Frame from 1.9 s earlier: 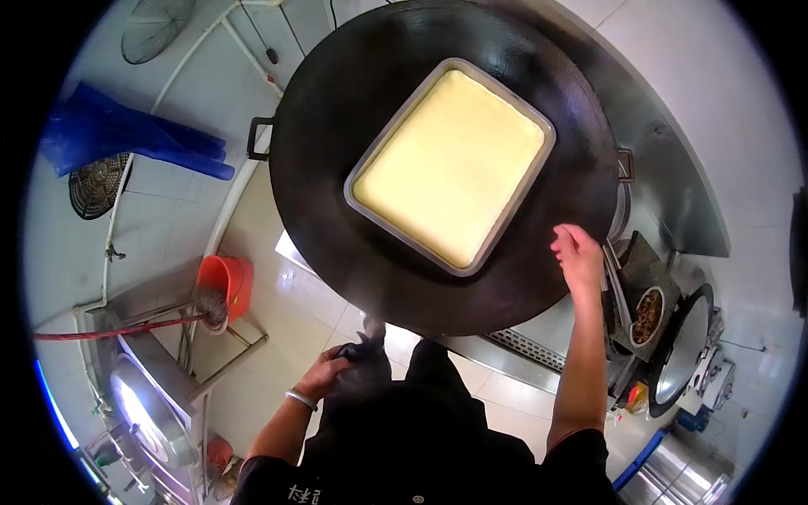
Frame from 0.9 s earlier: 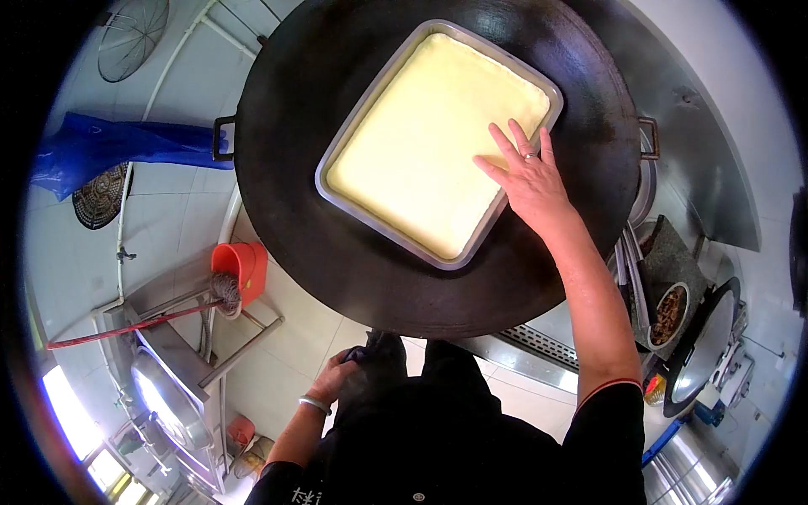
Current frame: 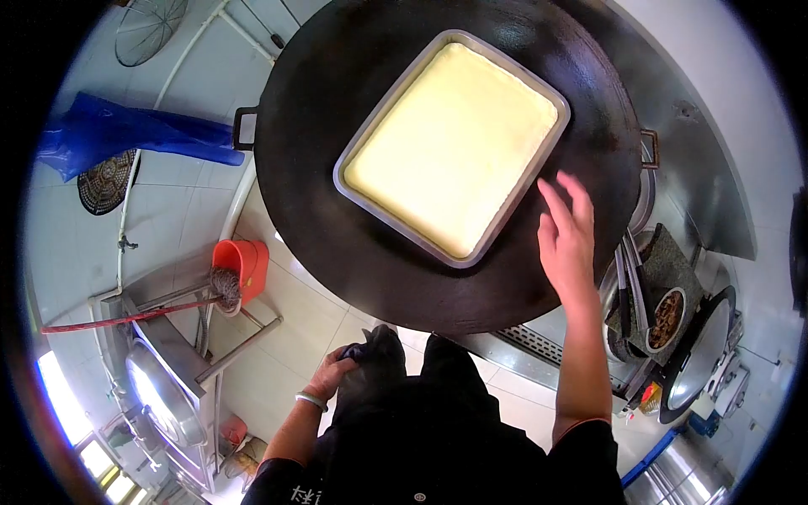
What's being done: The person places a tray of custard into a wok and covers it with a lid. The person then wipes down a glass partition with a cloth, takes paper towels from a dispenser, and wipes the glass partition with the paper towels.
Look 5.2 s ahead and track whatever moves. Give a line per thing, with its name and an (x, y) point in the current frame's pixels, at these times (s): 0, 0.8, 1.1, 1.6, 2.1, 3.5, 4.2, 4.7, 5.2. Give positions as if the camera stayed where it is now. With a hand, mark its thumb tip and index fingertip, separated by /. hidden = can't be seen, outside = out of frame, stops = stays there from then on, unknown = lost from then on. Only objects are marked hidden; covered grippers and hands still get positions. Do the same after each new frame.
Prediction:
dark gray cloth: (360, 353) (354, 361) (346, 382) (287, 411) (252, 436) (300, 428) (248, 341) (298, 102) (374, 88)
dark gray cloth: hidden hidden (363, 400) (336, 429) (290, 476) (468, 453) (454, 428) (572, 227) (536, 202)
left hand: (355, 364)/(363, 352) (349, 379)/(358, 358) (350, 417)/(356, 364) (264, 413)/(269, 391) (252, 459)/(290, 382) (284, 438)/(302, 419) (221, 287)/(258, 299) (316, 94)/(318, 81) (389, 84)/(382, 93)
right hand: (549, 216)/(543, 184) (440, 367)/(451, 367) (362, 426)/(366, 348) (370, 452)/(377, 430) (291, 497)/(286, 472) (489, 468)/(489, 434) (465, 431)/(488, 402) (590, 214)/(589, 210) (542, 172)/(543, 173)

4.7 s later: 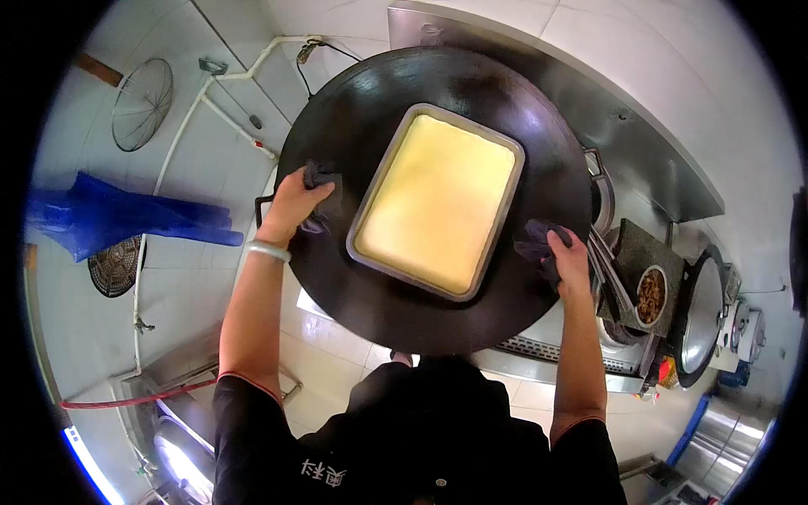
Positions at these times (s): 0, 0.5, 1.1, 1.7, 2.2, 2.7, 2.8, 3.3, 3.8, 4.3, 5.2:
metal tray of yellow custard: (436, 202) (438, 198) (442, 194) (431, 258) (469, 386) outside outside outside outside outside outside
dark gray cloth: (318, 192) (365, 168) (367, 163) (332, 224) (389, 328) (552, 500) outside outside outside outside outside
dark gray cloth: (542, 246) (511, 233) (518, 220) (536, 267) (549, 428) outside outside outside outside outside outside
left hand: (333, 184)/(329, 172) (377, 164)/(371, 171) (379, 162)/(376, 167) (348, 219)/(355, 222) (408, 334)/(410, 331) outside/(552, 499) outside outside outside outside outside
right hand: (553, 232)/(552, 229) (510, 209)/(512, 209) (519, 200)/(519, 199) (535, 249)/(534, 242) (557, 420)/(558, 407) outside outside outside outside outside outside

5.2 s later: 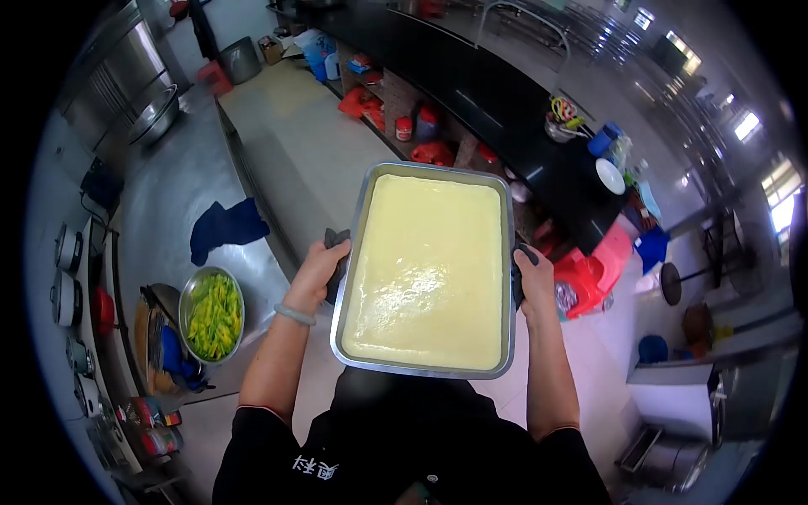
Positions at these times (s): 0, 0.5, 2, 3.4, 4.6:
metal tray of yellow custard: (425, 269) (445, 140) (459, 65) (466, 57) (465, 54)
dark gray cloth: (336, 246) (387, 110) (438, 73) (425, 37) (434, 41)
dark gray cloth: (521, 268) (511, 136) (502, 48) (499, 76) (501, 69)
left hand: (350, 240)/(354, 246) (397, 107)/(399, 113) (435, 67)/(434, 69) (428, 34)/(427, 38) (438, 41)/(439, 44)
right hand: (518, 252)/(515, 246) (507, 124)/(507, 126) (504, 44)/(507, 44) (508, 70)/(509, 76) (500, 66)/(501, 71)

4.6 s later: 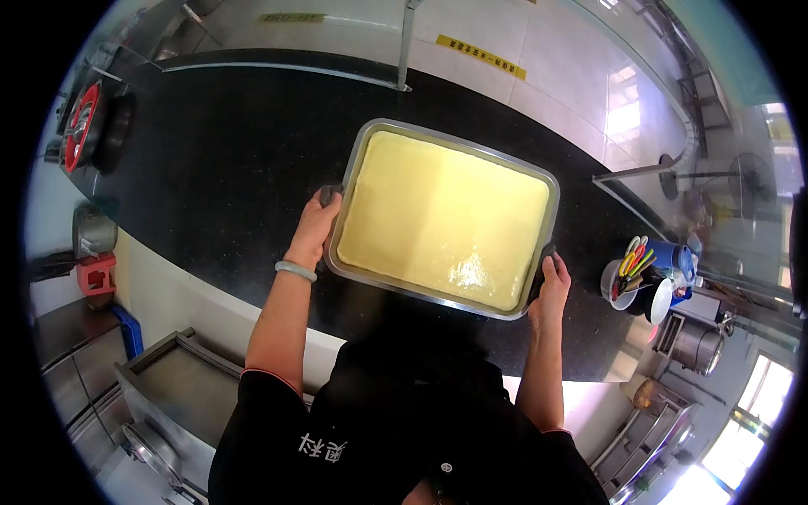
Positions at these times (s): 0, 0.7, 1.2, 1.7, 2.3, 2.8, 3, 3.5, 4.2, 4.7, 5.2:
metal tray of yellow custard: (442, 218) (452, 215) (459, 216) (459, 218) (473, 213) (471, 219) (472, 215) (468, 210) (473, 214) (464, 224) (520, 325)
dark gray cloth: (330, 194) (335, 195) (340, 193) (339, 195) (333, 200) (330, 204) (331, 200) (331, 199) (330, 199) (337, 202) (402, 241)
dark gray cloth: (548, 256) (550, 250) (552, 250) (552, 249) (580, 246) (578, 257) (576, 253) (583, 254) (578, 253) (561, 257) (573, 388)
left hand: (339, 194)/(345, 193) (354, 196)/(354, 194) (359, 191)/(358, 190) (356, 194)/(355, 191) (348, 199)/(349, 191) stops
right hand: (549, 256)/(545, 247) (552, 248)/(547, 241) (554, 249)/(549, 241) (554, 250)/(549, 241) (583, 250)/(581, 239) (578, 260)/(576, 249) (578, 257)/(575, 246) (583, 257)/(582, 244) (578, 258)/(576, 246) (564, 258)/(561, 249) (577, 392)/(577, 381)

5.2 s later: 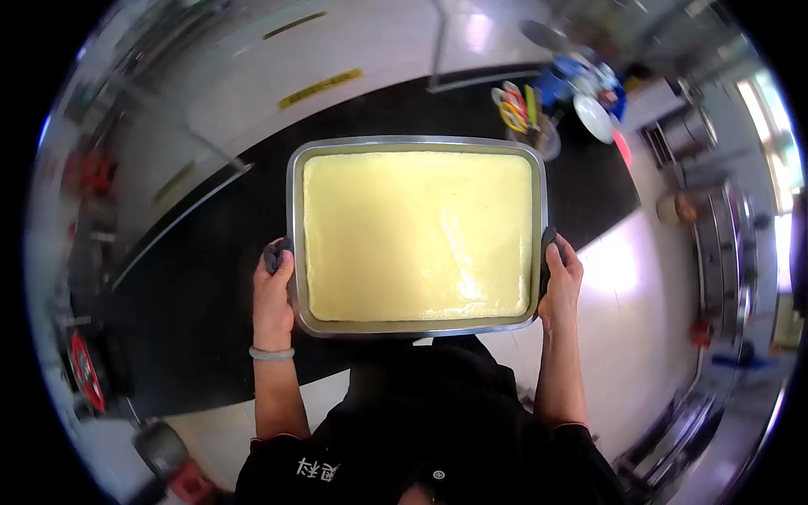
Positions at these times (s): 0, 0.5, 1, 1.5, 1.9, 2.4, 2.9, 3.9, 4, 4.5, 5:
metal tray of yellow custard: (418, 236) (605, 355) (673, 397) (694, 423) (702, 432) (711, 438) (717, 442) (713, 448) (711, 448) (705, 448) (703, 449)
dark gray cloth: (276, 254) (568, 312) (692, 354) (721, 391) (724, 405) (729, 420) (731, 427) (718, 449) (714, 451) (704, 455) (702, 456)
dark gray cloth: (548, 244) (632, 399) (662, 439) (671, 459) (683, 462) (694, 460) (704, 459) (712, 449) (713, 445) (712, 441) (711, 439)
left hand: (287, 249)/(290, 239) (576, 318)/(574, 306) (691, 359)/(690, 354) (719, 395)/(717, 395) (722, 408)/(721, 408) (727, 423)/(726, 422) (730, 430)/(729, 428) (718, 449)/(716, 449) (715, 450)/(713, 450) (705, 454)/(703, 455) (703, 455)/(701, 456)
right hand: (552, 244)/(546, 235) (636, 401)/(635, 393) (664, 439)/(663, 435) (672, 459)/(671, 458) (684, 462)/(683, 461) (695, 461)/(694, 460) (705, 459)/(704, 459) (712, 450)/(711, 449) (712, 447)/(710, 447) (710, 444)/(708, 443) (708, 442)/(707, 441)

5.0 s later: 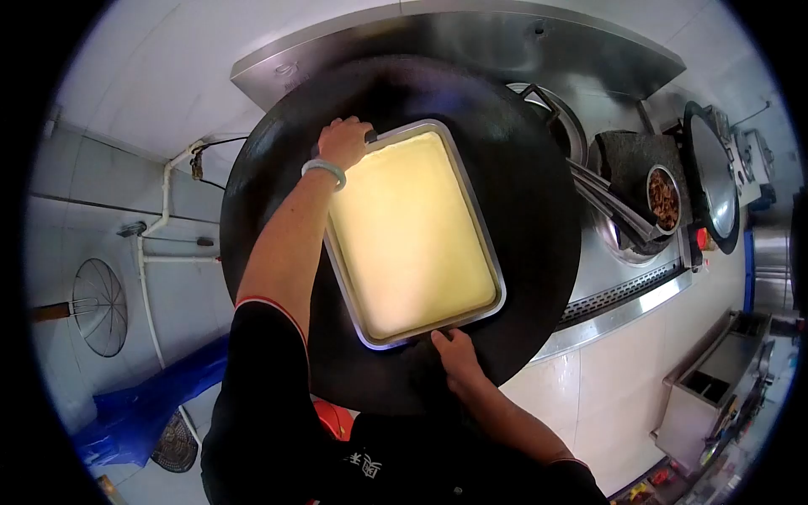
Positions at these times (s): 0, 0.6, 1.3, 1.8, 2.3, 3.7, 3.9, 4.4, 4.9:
metal tray of yellow custard: (412, 235) (397, 249) stops
dark gray cloth: (366, 135) (266, 210) (343, 498) (393, 498) (397, 490) (407, 488) stops
dark gray cloth: (427, 359) (445, 398) (370, 499) hidden hidden hidden hidden hidden hidden
stove control knob: hidden hidden hidden hidden (446, 362) (397, 375) stops
left hand: (359, 141)/(367, 132) (269, 196)/(268, 174) (354, 499)/(356, 492) (405, 501)/(407, 500) (408, 494)/(406, 493) (416, 492)/(419, 492) stops
right hand: (434, 332)/(437, 330) (449, 390)/(439, 384) (396, 450)/(393, 451) (439, 363)/(433, 369) (442, 360)/(446, 361) (395, 371)/(393, 375) (397, 372)/(395, 373) (400, 371)/(396, 366) (398, 373)/(400, 374)

